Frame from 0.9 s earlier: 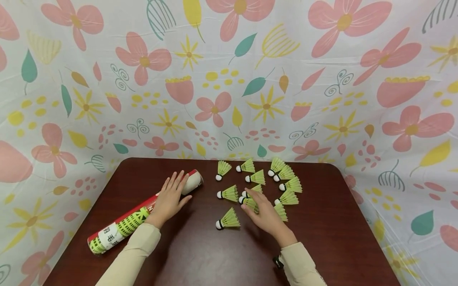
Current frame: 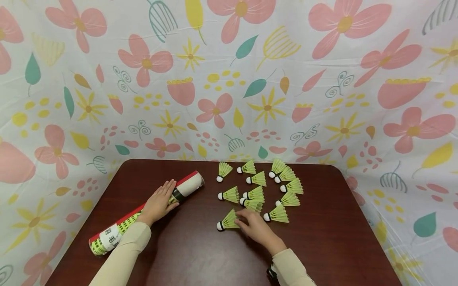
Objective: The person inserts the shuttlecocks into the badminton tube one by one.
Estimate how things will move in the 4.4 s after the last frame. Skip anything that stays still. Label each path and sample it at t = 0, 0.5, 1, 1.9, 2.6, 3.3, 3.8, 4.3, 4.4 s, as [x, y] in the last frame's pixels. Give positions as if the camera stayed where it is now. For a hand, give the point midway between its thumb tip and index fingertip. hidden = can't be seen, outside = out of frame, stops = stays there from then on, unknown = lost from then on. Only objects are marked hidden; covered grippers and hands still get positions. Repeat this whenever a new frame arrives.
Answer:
red shuttlecock tube: [145, 213] [146, 213] [145, 214] [147, 215] [152, 216] [160, 216] [166, 217] stops
yellow shuttlecock: [229, 221] [229, 221] [230, 215] [235, 202] [239, 189] [238, 187] [234, 188] [233, 193] [233, 193]
left hand: [185, 193] [184, 194] [185, 196] [187, 198] [193, 202] [199, 206] [204, 207] stops
right hand: [242, 218] [244, 222] [246, 218] [253, 205] [257, 193] [255, 191] [248, 193] [244, 196] [243, 197]

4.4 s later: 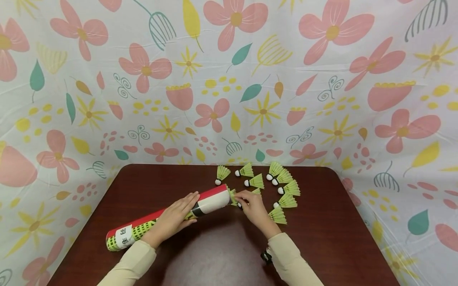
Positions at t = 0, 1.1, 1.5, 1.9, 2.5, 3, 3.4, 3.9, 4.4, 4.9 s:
yellow shuttlecock: [240, 205] [240, 205] [240, 205] [240, 205] [240, 205] [246, 206] [245, 204] [248, 205] [250, 203] [249, 197]
right hand: [241, 198] [239, 203] [242, 198] [255, 194] [264, 205] [261, 209] [261, 208] [264, 208] [267, 205] [268, 201]

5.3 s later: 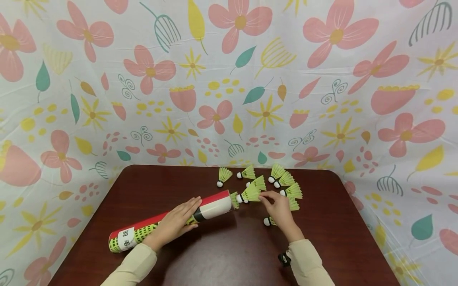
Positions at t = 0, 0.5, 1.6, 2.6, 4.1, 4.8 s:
yellow shuttlecock: [249, 195] [243, 192] [238, 196] [238, 199] hidden hidden
right hand: [266, 197] [259, 197] [248, 202] [245, 205] stops

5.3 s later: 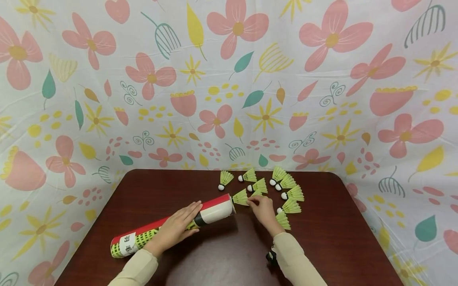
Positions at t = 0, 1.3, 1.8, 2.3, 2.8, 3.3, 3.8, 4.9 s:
right hand: [254, 200] [255, 203] [249, 205] [247, 205] [245, 206] [244, 207] [263, 203] [294, 220]

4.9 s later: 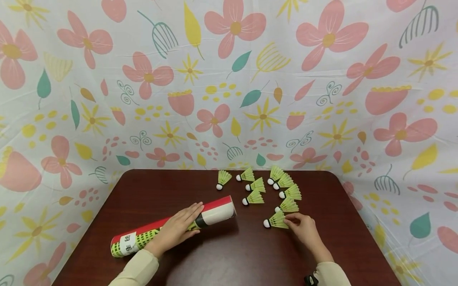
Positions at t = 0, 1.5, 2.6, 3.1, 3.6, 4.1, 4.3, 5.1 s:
yellow shuttlecock: [276, 221] [259, 205] [244, 207] hidden hidden hidden hidden hidden
right hand: [292, 219] [269, 209] [250, 209] [245, 210] [246, 211] [257, 202] [266, 198] [266, 205]

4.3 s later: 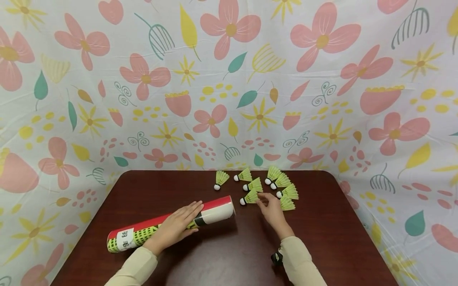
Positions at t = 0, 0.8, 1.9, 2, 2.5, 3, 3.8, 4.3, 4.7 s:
yellow shuttlecock: [250, 198] [249, 204] [244, 202] [243, 204] [236, 202] [236, 203] hidden hidden hidden
right hand: [263, 198] [263, 205] [260, 207] [258, 207] [248, 210] [247, 207] [244, 211] [284, 197] [297, 205]

